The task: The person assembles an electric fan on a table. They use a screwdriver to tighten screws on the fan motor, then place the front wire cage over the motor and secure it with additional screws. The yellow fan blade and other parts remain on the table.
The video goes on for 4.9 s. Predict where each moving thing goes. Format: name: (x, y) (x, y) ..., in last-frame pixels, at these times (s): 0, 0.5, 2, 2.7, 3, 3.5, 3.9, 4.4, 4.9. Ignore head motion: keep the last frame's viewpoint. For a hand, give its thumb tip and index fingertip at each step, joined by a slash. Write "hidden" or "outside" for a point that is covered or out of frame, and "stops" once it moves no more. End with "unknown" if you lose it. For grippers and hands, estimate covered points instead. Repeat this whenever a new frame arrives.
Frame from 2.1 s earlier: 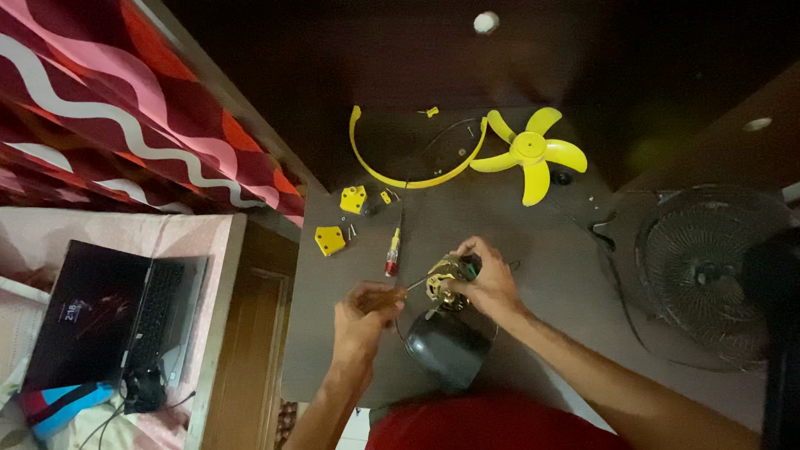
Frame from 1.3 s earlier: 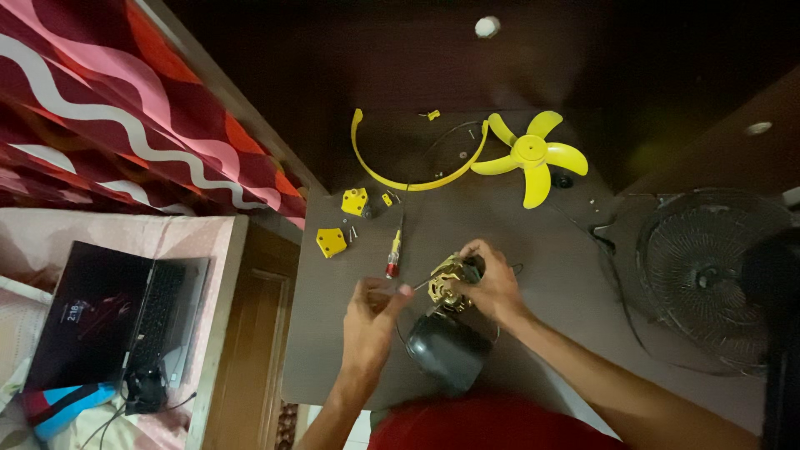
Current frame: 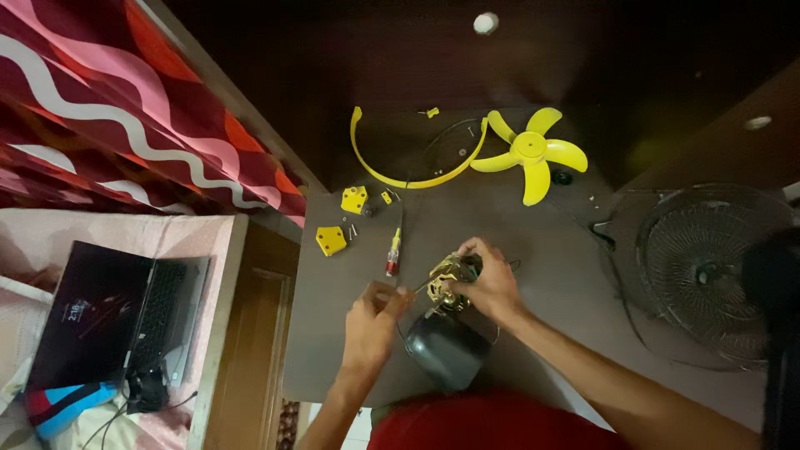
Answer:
orange-handled screwdriver: (404, 296) (406, 295) (420, 301) (410, 309) (412, 299) (419, 299) stops
left hand: (404, 288)/(400, 296) (410, 298)/(405, 292) (425, 315)/(409, 320) (416, 298)/(415, 318) (420, 304)/(410, 306) (431, 303)/(416, 307) (425, 316)/(415, 311) (417, 308)/(408, 310) (400, 325)/(401, 312)

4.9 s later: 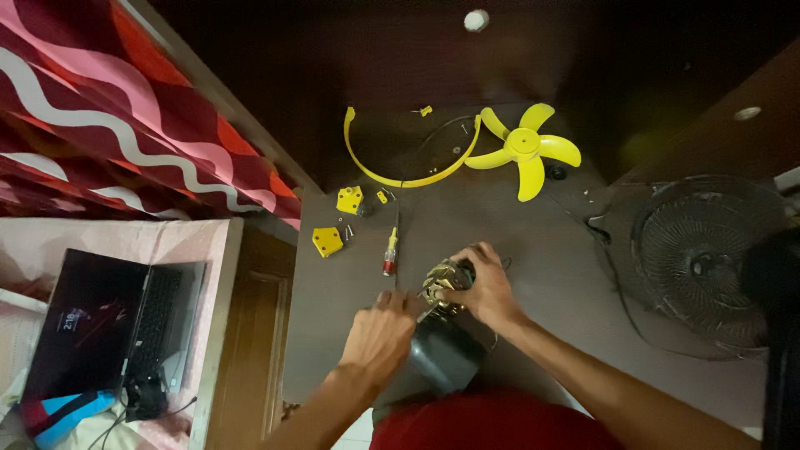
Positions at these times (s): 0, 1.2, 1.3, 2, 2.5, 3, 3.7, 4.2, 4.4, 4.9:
orange-handled screwdriver: (415, 299) (405, 303) (406, 303) (414, 301) (401, 309) (408, 308) (411, 304) (414, 306) (410, 318) (406, 316)
left hand: (397, 324)/(398, 311) (408, 315)/(407, 311) (408, 312)/(416, 294) (409, 327)/(406, 307) (408, 298)/(414, 298) (422, 315)/(421, 298) (412, 314)/(414, 304) (420, 323)/(418, 309) (421, 300)/(430, 303) (417, 300)/(425, 308)

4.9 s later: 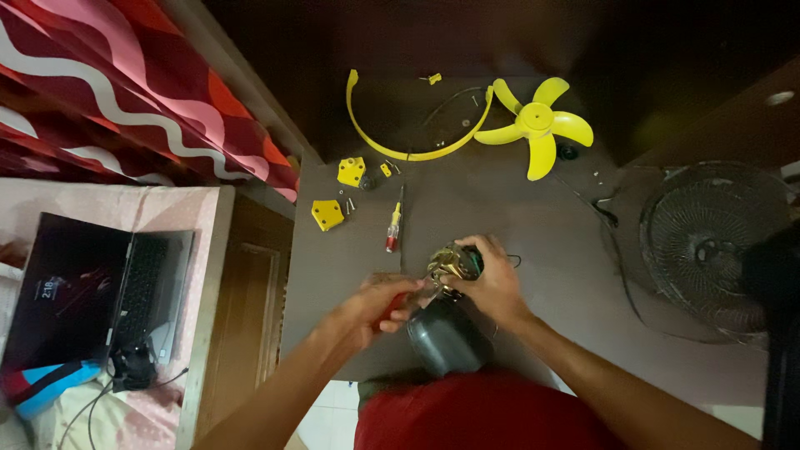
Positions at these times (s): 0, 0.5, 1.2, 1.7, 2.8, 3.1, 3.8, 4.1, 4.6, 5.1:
orange-handled screwdriver: (405, 297) (410, 290) (415, 288) (415, 289) (420, 276) (415, 291) (346, 287) (349, 282) (352, 273) (364, 260)
brass-colored fan motor: (452, 267) (453, 267) (456, 269) (455, 270) (457, 267) (456, 269) (472, 252) (484, 253) stops
left hand: (417, 282)/(424, 290) (425, 287)/(425, 303) (427, 290)/(426, 284) (432, 282)/(433, 295) (423, 280)/(418, 284) (424, 288)/(419, 291) (350, 292)/(350, 297) (356, 284)/(354, 286) (354, 284)/(347, 280) (363, 275)/(356, 265)
right hand: (442, 279)/(457, 245) (444, 279)/(459, 244) (446, 278)/(462, 244) (447, 283)/(463, 247) (450, 277)/(468, 243) (443, 283)/(459, 243) (478, 247)/(499, 227) (495, 248)/(514, 228) (570, 247)/(578, 237) (543, 269)/(559, 244)

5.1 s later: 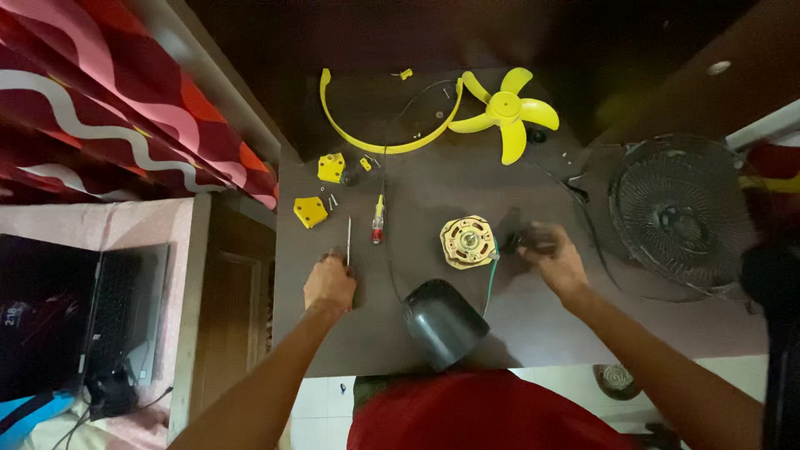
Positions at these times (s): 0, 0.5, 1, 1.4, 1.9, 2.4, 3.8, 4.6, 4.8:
brass-colored fan motor: (468, 243) (460, 242) (465, 227) (493, 219) stops
black motor housing: (445, 323) (445, 323) (455, 321) (455, 307) (462, 317) (454, 325) stops
wire fan cage with open hub: (680, 217) (680, 217) (680, 217) (680, 217) (680, 217) (680, 217) (639, 214) (500, 210) (496, 215)
left hand: (348, 273)/(340, 265) (411, 297)/(380, 280) (463, 327)/(418, 284) (450, 293)/(407, 283) (464, 290)/(425, 260) (452, 290)/(426, 260) (424, 253)/(416, 235) (420, 222)/(413, 214) (419, 226)/(412, 224)
right hand: (521, 251)/(534, 226) (468, 283)/(457, 215) (456, 258)/(473, 203) (476, 242)/(510, 201) (492, 250)/(519, 203) (639, 252)/(637, 263) (628, 300)/(624, 295) (570, 272)/(558, 268) (565, 277)/(549, 269)

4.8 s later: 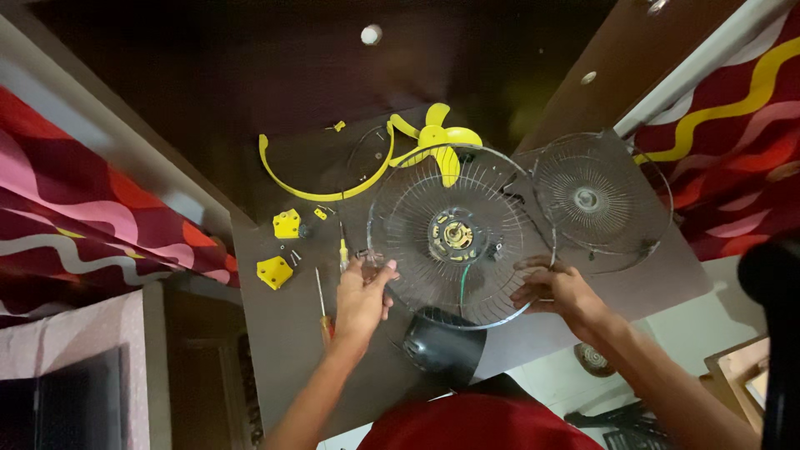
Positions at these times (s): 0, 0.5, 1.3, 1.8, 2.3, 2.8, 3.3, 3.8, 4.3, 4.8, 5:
left hand: (392, 264)/(384, 263) (387, 251)/(381, 253) (392, 237)/(390, 240) (389, 236)/(388, 240) (391, 234)/(389, 239) (390, 237)/(389, 239) (391, 244)/(388, 244) (390, 247)/(387, 247) (391, 245)/(389, 243) (393, 238)/(389, 248) (376, 237)/(380, 259)
right hand: (535, 274)/(518, 270) (528, 266)/(513, 263) (510, 286)/(503, 282) (508, 286)/(500, 280) (506, 284)/(499, 279) (506, 285)/(499, 280) (510, 281)/(504, 277) (510, 282)/(506, 277) (511, 281)/(506, 277) (531, 270)/(531, 282) (561, 243)/(562, 249)

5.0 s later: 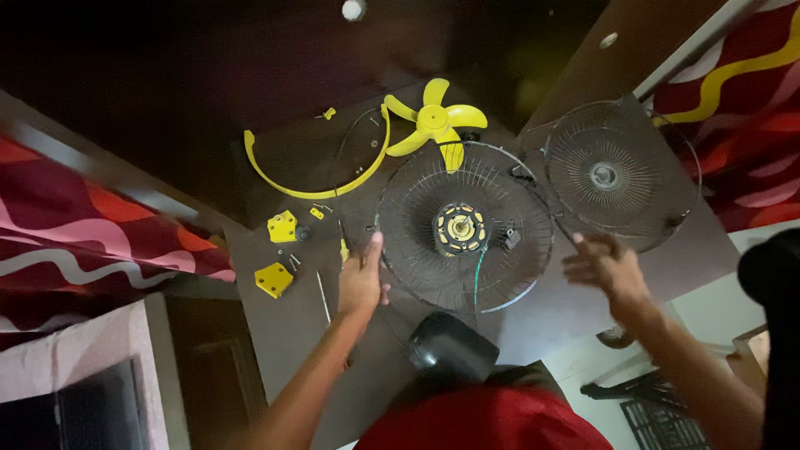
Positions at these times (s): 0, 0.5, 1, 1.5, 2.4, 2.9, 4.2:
left hand: (380, 237)/(385, 258) (341, 308)/(334, 313) (341, 314)/(330, 315) (336, 319)/(324, 321) (333, 333)/(314, 332) stops
right hand: (578, 235)/(578, 240) (528, 150)/(533, 138) (505, 157)/(503, 146) (504, 154)/(497, 143) (541, 151)/(537, 141) (475, 214)/(468, 208) (462, 214)/(454, 211)

